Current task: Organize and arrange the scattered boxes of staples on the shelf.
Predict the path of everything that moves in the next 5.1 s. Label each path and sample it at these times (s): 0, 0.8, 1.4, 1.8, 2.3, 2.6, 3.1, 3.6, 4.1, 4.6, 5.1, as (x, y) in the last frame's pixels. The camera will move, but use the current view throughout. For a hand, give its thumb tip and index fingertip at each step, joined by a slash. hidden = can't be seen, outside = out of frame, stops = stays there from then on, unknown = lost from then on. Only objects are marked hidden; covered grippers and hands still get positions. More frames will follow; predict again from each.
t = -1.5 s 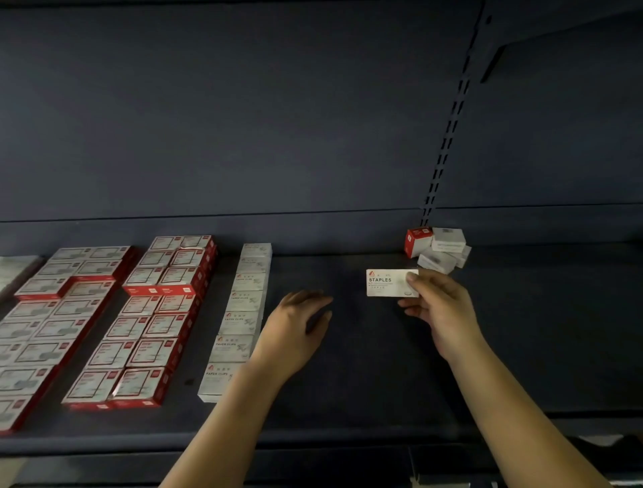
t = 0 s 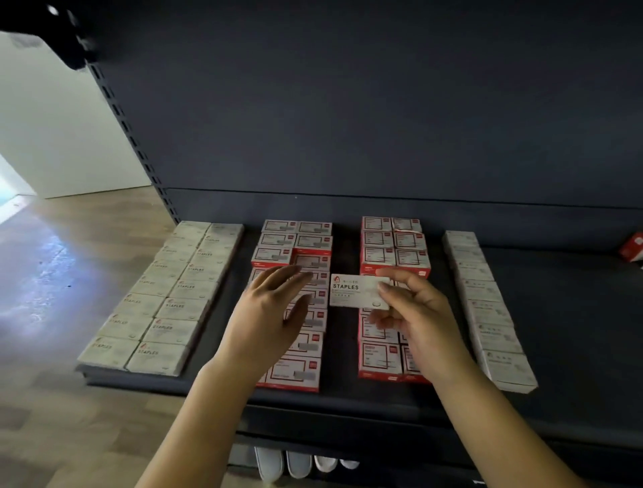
white staples box: (360, 292) (224, 278) (188, 231) (200, 224) (190, 223) stops
white paper clip box: outside outside outside outside outside outside outside outside outside outside (637, 286)
left hand: (307, 295)/(309, 275) (209, 301)/(215, 265) (181, 237)/(189, 235) (187, 227)/(198, 224) (205, 231)/(212, 210) (262, 259)/(273, 227) (418, 262)/(422, 230) (574, 270)/(571, 244) (605, 287)/(600, 273) (615, 289)/(614, 271) (611, 297)/(606, 257)
right hand: (377, 286)/(373, 274) (233, 274)/(231, 268) (219, 280)/(217, 266) (223, 292)/(219, 276) (234, 287)/(236, 269) (277, 282)/(283, 257) (437, 272)/(439, 253) (608, 275)/(606, 258) outside outside (628, 302)/outside

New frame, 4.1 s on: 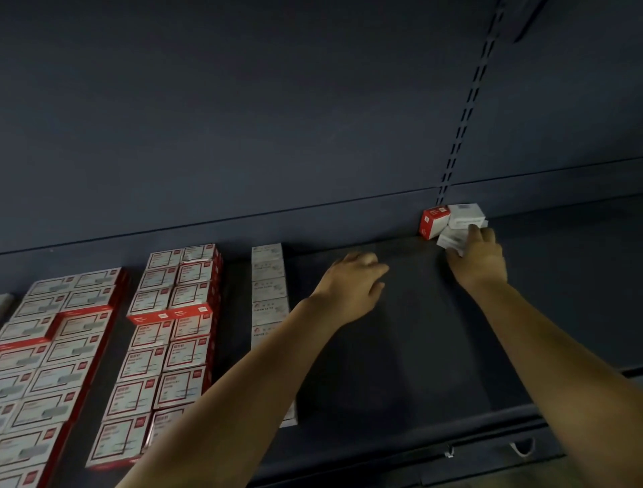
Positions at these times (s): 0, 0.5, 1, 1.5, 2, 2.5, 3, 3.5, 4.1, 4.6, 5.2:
white paper clip box: (454, 239) (451, 246) (405, 273) (375, 279) (333, 290) (279, 284) (212, 345) (192, 391) (260, 363) (335, 302) (308, 253)
left hand: (382, 279)/(385, 263) (389, 280)/(392, 259) (376, 292)/(370, 251) (363, 299)/(357, 251) (329, 264)/(337, 253) (274, 297)/(268, 258) (204, 349)/(198, 300) (173, 397)/(192, 356) (285, 342)/(271, 281) (277, 286)/(278, 269) (259, 266)/(240, 250)
right hand: (451, 248)/(472, 228) (454, 257)/(462, 245) (399, 291)/(416, 249) (371, 298)/(391, 244) (349, 286)/(358, 252) (307, 279)/(295, 274) (238, 335)/(226, 322) (228, 393)/(225, 338) (279, 373)/(259, 305) (341, 311)/(343, 276) (324, 258)/(320, 253)

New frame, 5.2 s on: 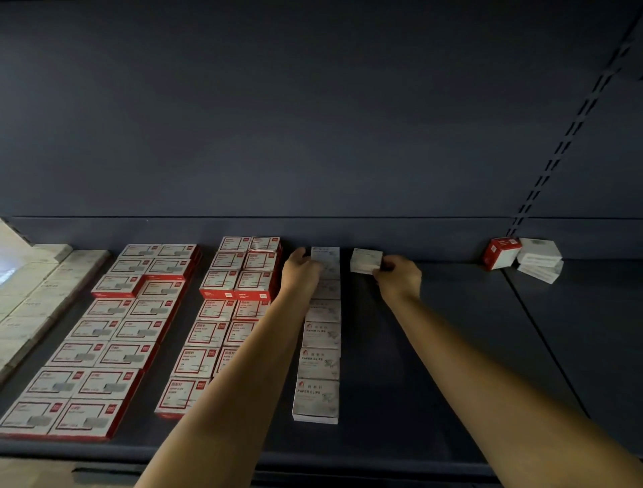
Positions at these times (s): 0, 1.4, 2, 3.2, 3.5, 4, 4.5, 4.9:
red and white paper clip box: (501, 253) (499, 253) (502, 257) (477, 292) (463, 299) (349, 306) (238, 336) (224, 305)
left hand: (319, 266)/(302, 247) (463, 295)/(467, 268) (452, 300)/(454, 281) (466, 296)/(458, 274) (450, 306)/(441, 280) (332, 309)/(326, 277) (213, 363)/(235, 323) (209, 313)/(223, 290)
right hand: (380, 270)/(376, 263) (506, 263)/(508, 232) (511, 261)/(513, 242) (505, 320)/(502, 273) (477, 323)/(491, 273) (345, 331)/(353, 283) (216, 359)/(224, 310) (212, 310)/(232, 274)

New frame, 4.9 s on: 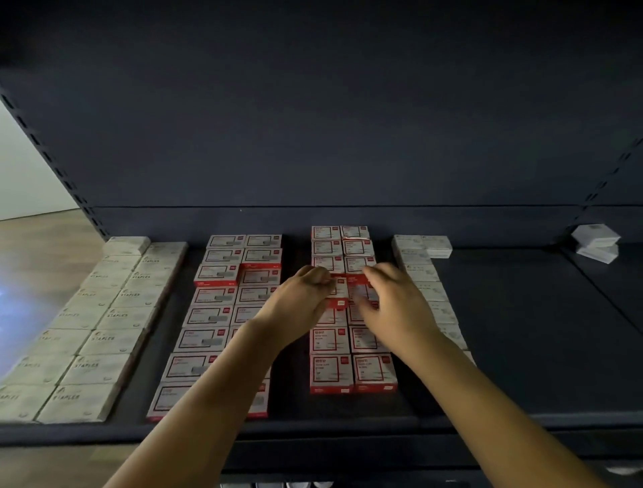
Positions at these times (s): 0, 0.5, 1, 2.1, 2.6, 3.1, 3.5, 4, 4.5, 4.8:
white paper clip box: (596, 235) (596, 235) (596, 235) (589, 234) (611, 239) outside (622, 277) (590, 285) (499, 273) (460, 272)
left hand: (330, 296)/(337, 274) (329, 296)/(335, 277) (401, 283)/(397, 272) (561, 264)/(551, 248) (580, 265)/(590, 248) (636, 281)/(625, 269) (629, 284)/(596, 272) (594, 283)/(571, 276) (468, 261)/(458, 249) (422, 267)/(417, 254)
right hand: (351, 290)/(359, 256) (353, 303)/(354, 274) (404, 297)/(406, 263) (575, 238)/(600, 226) (593, 253)/(634, 220) outside outside/(607, 271) (623, 301)/(618, 264) (499, 291)/(498, 254) (471, 278)/(460, 268)

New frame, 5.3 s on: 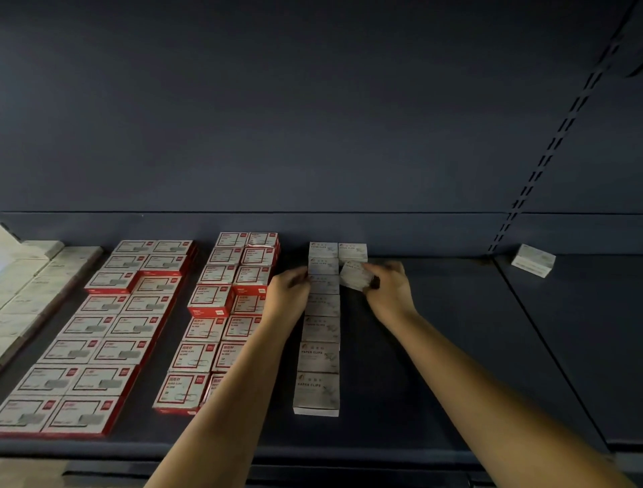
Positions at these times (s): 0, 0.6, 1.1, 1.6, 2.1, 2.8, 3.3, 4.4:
white paper clip box: (533, 260) (533, 260) (533, 260) (528, 258) (511, 278) (446, 301) (372, 298) (352, 289)
left hand: (307, 278)/(313, 263) (325, 270)/(320, 247) (470, 280)/(464, 250) (464, 296)/(457, 265) (459, 307)/(459, 273) (386, 321)/(384, 286) (323, 300)/(315, 277) (312, 306)/(306, 263)
right hand: (373, 287)/(366, 261) (379, 284)/(368, 265) (517, 264)/(512, 245) (535, 270)/(534, 253) (511, 295)/(538, 255) (448, 318)/(466, 279) (375, 306)/(379, 279) (333, 312)/(333, 277)

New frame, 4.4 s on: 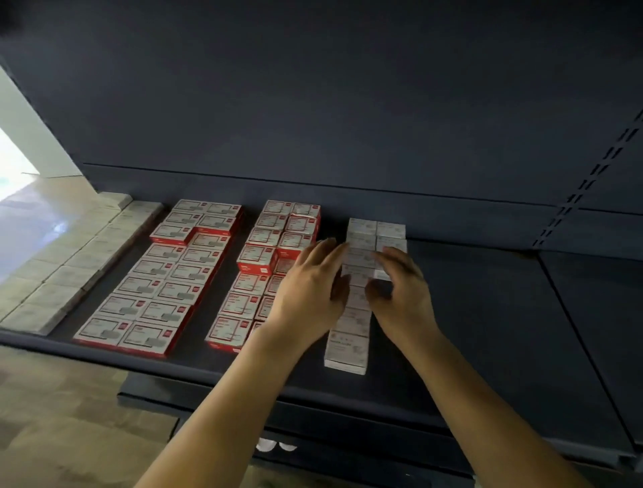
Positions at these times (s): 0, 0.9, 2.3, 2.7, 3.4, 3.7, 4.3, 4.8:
left hand: (349, 272)/(347, 232) (135, 308)/(151, 280) outside outside/(12, 256) outside/(12, 250) (3, 261)/(30, 248) (33, 230)/(59, 225) (59, 222)/(85, 212)
right hand: (367, 281)/(370, 250) (160, 313)/(167, 286) (32, 319)/(60, 294) (45, 282)/(69, 269) (60, 274)/(78, 254) (71, 273)/(90, 252) (97, 246)/(115, 234) (112, 229)/(141, 206)

